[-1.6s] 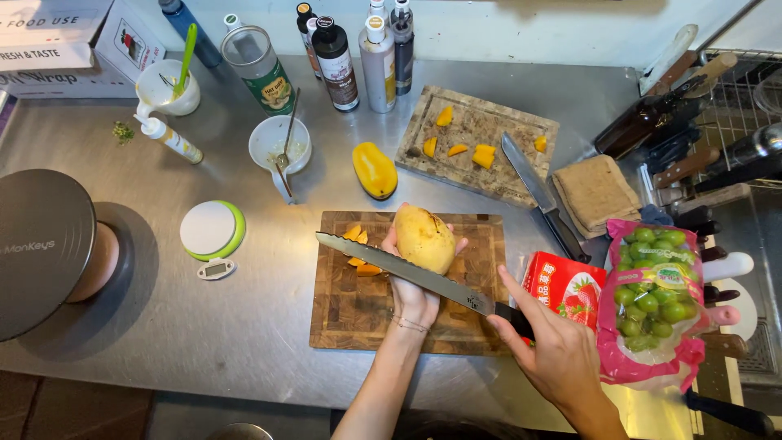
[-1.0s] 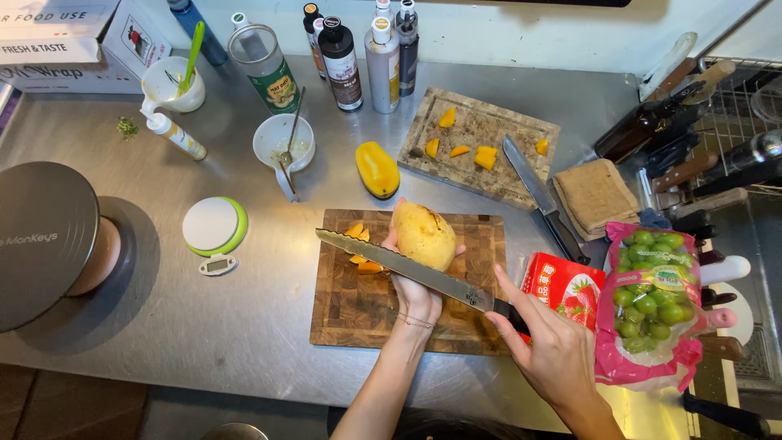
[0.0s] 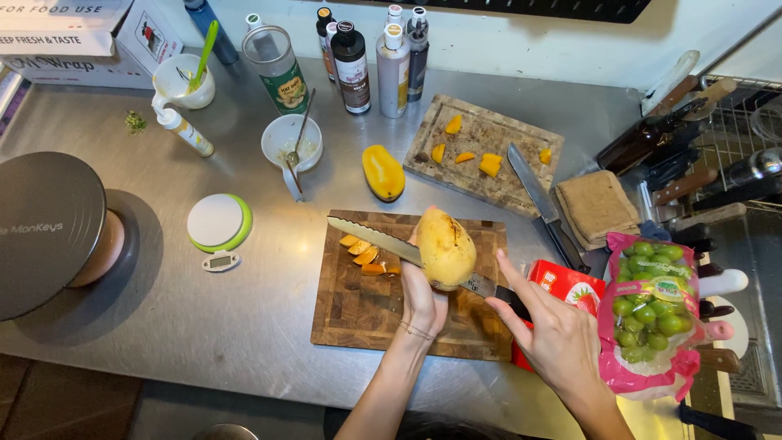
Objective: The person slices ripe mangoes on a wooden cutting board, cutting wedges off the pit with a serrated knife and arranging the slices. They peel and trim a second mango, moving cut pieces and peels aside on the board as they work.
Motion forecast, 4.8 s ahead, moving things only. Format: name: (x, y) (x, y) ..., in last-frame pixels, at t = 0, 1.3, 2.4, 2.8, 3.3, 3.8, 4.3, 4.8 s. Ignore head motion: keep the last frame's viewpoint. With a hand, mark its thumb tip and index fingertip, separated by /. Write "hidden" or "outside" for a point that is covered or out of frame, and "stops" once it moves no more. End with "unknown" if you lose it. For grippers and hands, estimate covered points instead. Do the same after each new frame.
long serrated knife: (428, 260) (441, 254) (454, 244) (436, 271) (438, 266) (449, 265) (592, 232) (567, 256)
yellow mango (fleshy cheek): (446, 248) (468, 264) (479, 282) (490, 314) (482, 311) (478, 310) (448, 290) (447, 274)
mango piece with pit: hidden hidden hidden hidden hidden hidden (461, 274) (468, 167)
left hand: (413, 234)/(429, 211) (428, 236)/(468, 218) (444, 259)/(487, 247) (449, 342)/(524, 320) (451, 341)/(512, 333) (449, 327)/(502, 332) (460, 308)/(438, 268) (487, 191)/(444, 170)
right hand: (491, 304)/(501, 255) (516, 308)/(524, 256) (536, 298)/(547, 248) (559, 322)/(593, 273) (560, 316)/(601, 271) (550, 322)/(588, 277) (602, 274)/(616, 248) (572, 303)/(556, 287)

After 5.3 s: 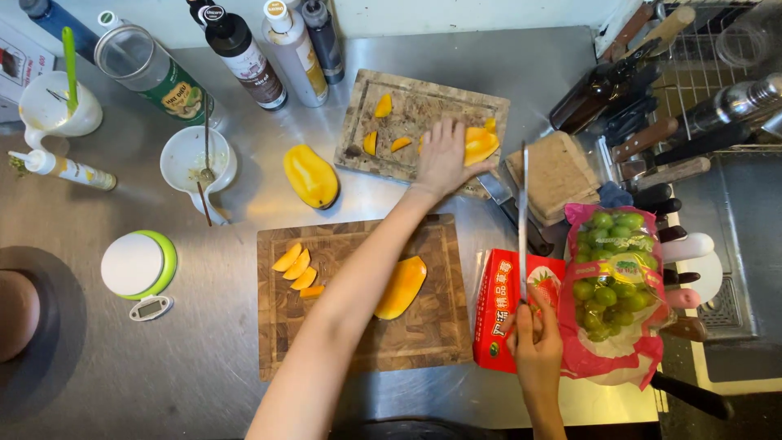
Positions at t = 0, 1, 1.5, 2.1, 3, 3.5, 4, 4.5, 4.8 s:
long serrated knife: (523, 244) (347, 348) (348, 340) (341, 328) (344, 328) (350, 308) (380, 259) (355, 292) (308, 334)
yellow mango (fleshy cheek): (402, 287) (392, 298) (391, 302) (394, 307) (398, 340) (417, 366) (392, 342) (354, 303) (359, 295)
mango piece with pit: (474, 145) (461, 163) stops
mango peel strip: hidden hidden hidden hidden hidden hidden (399, 367) (362, 358) (362, 358)
left hand: (492, 170)/(459, 127) (370, 266)/(393, 276) (369, 267)/(384, 278) (380, 281)/(385, 279) (343, 304)/(396, 287) (382, 320)/(429, 315) (371, 300)/(410, 297) (329, 279)/(351, 266) (330, 274)/(344, 257)
right hand: (531, 308)/(529, 287) (408, 377)/(402, 340) (408, 365)/(394, 336) (423, 368)/(412, 335) (440, 373)/(421, 327) (444, 359)/(427, 312) (442, 315)/(427, 282) (415, 341)/(408, 306) (380, 373)/(367, 335)

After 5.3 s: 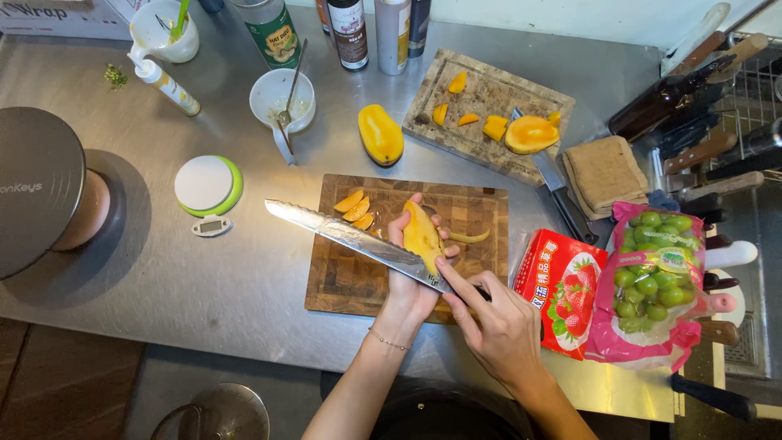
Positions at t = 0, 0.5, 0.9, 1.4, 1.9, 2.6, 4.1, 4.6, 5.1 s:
long serrated knife: (381, 252) (388, 248) (393, 234) (414, 217) (454, 182) (375, 263) (380, 247) (405, 223) (457, 179)
yellow mango (fleshy cheek): (422, 238) (427, 248) (434, 258) (444, 277) (421, 273) (413, 250) (420, 255) (438, 286) (411, 271)
mango peel strip: hidden hidden hidden hidden (472, 265) (457, 233) stops
left hand: (405, 214)/(420, 196) (414, 221)/(431, 201) (416, 225)/(447, 209) (429, 233)/(474, 218) (422, 251)/(446, 236) (390, 225)/(415, 229) (402, 221)/(443, 203) (428, 248)/(475, 234) (406, 241)/(439, 237)
right hand: (447, 296)/(442, 260) (458, 295)/(451, 257) (466, 285)/(459, 244) (482, 272)/(475, 228) (509, 252)/(504, 230) (437, 303)/(430, 265) (462, 293)/(449, 252) (481, 275)/(469, 233) (511, 249)/(503, 227)

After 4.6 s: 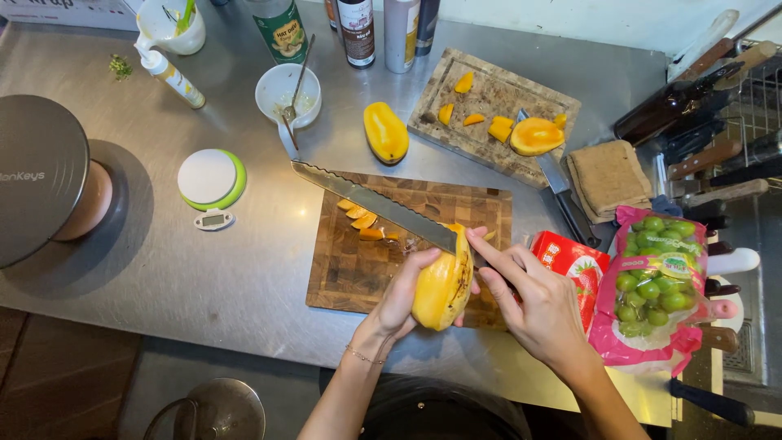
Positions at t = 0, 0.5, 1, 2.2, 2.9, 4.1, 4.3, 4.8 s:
long serrated knife: (409, 220) (461, 176) (366, 268) (378, 239) (376, 246) (407, 208) (457, 159) (367, 270)
yellow mango (fleshy cheek): (441, 284) (414, 269) (407, 247) (416, 242) (416, 243) (440, 292) (420, 259) (410, 237)
mango peel strip: hidden hidden hidden hidden hidden hidden (484, 244) (468, 215)
left hand: (432, 245)/(479, 233) (409, 238)/(442, 235) (387, 227)/(407, 223) (385, 219)/(406, 199) (390, 214)/(417, 195) (432, 245)/(468, 257) (408, 222)/(432, 208) (398, 213)/(415, 203)
right hand: (485, 273)/(474, 232) (515, 249)/(507, 226) (435, 306)/(429, 268) (451, 290)/(446, 256) (455, 291)/(447, 250) (486, 264)/(478, 221) (508, 241)/(500, 204) (439, 300)/(437, 259)

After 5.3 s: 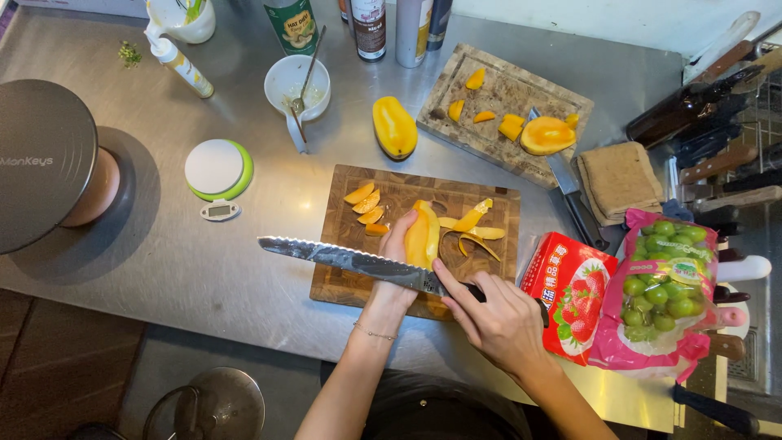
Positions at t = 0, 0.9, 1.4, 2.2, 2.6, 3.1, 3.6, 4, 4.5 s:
long serrated knife: (389, 270) (396, 238) (415, 223) (478, 196) (462, 282) (451, 316) stops
yellow mango (fleshy cheek): (422, 237) (437, 253) (440, 280) (432, 254) (417, 274) (401, 269) stops
mango peel strip: hidden (450, 254) (471, 260) (462, 226) stops
left hand: (411, 213)/(426, 207) (427, 218)/(452, 202) (439, 239)/(461, 234) (439, 273)/(436, 231) (420, 291)/(420, 255) (407, 293)/(409, 262) (405, 291)/(405, 262) (407, 290)/(405, 261) (401, 292)/(398, 264)
right hand: (444, 299)/(437, 261) (474, 288)/(467, 242) (488, 278)/(482, 234) (505, 244)/(502, 218) (482, 332)/(490, 333) (471, 366)/(485, 372) (475, 365)/(489, 370) stops

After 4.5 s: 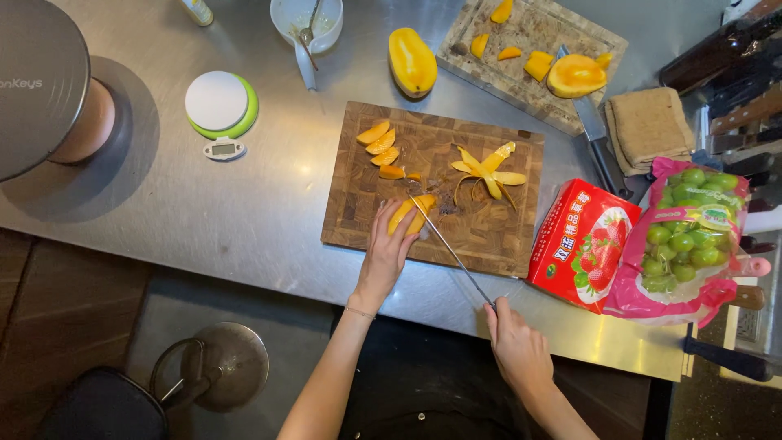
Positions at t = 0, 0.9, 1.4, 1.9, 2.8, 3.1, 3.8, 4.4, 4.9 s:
long serrated knife: (463, 266) (454, 265) (445, 261) (444, 263) (426, 253) (423, 251) (415, 252) (413, 255) (479, 208)
left hand: (416, 238)/(415, 209) (413, 237)/(409, 211) (411, 240)/(408, 212) (406, 240)/(403, 214) (398, 239)/(395, 218) (398, 240)/(396, 220) (390, 241)/(389, 224) (381, 245)/(384, 229) (430, 236)/(439, 214)
right hand: (487, 311)/(503, 314) (480, 312)/(495, 316) (470, 302)/(487, 308) (467, 309)/(482, 314) (449, 300)/(465, 306) (445, 291)/(461, 298) (435, 294)/(452, 302) (434, 296)/(450, 303) (492, 279)/(499, 280)

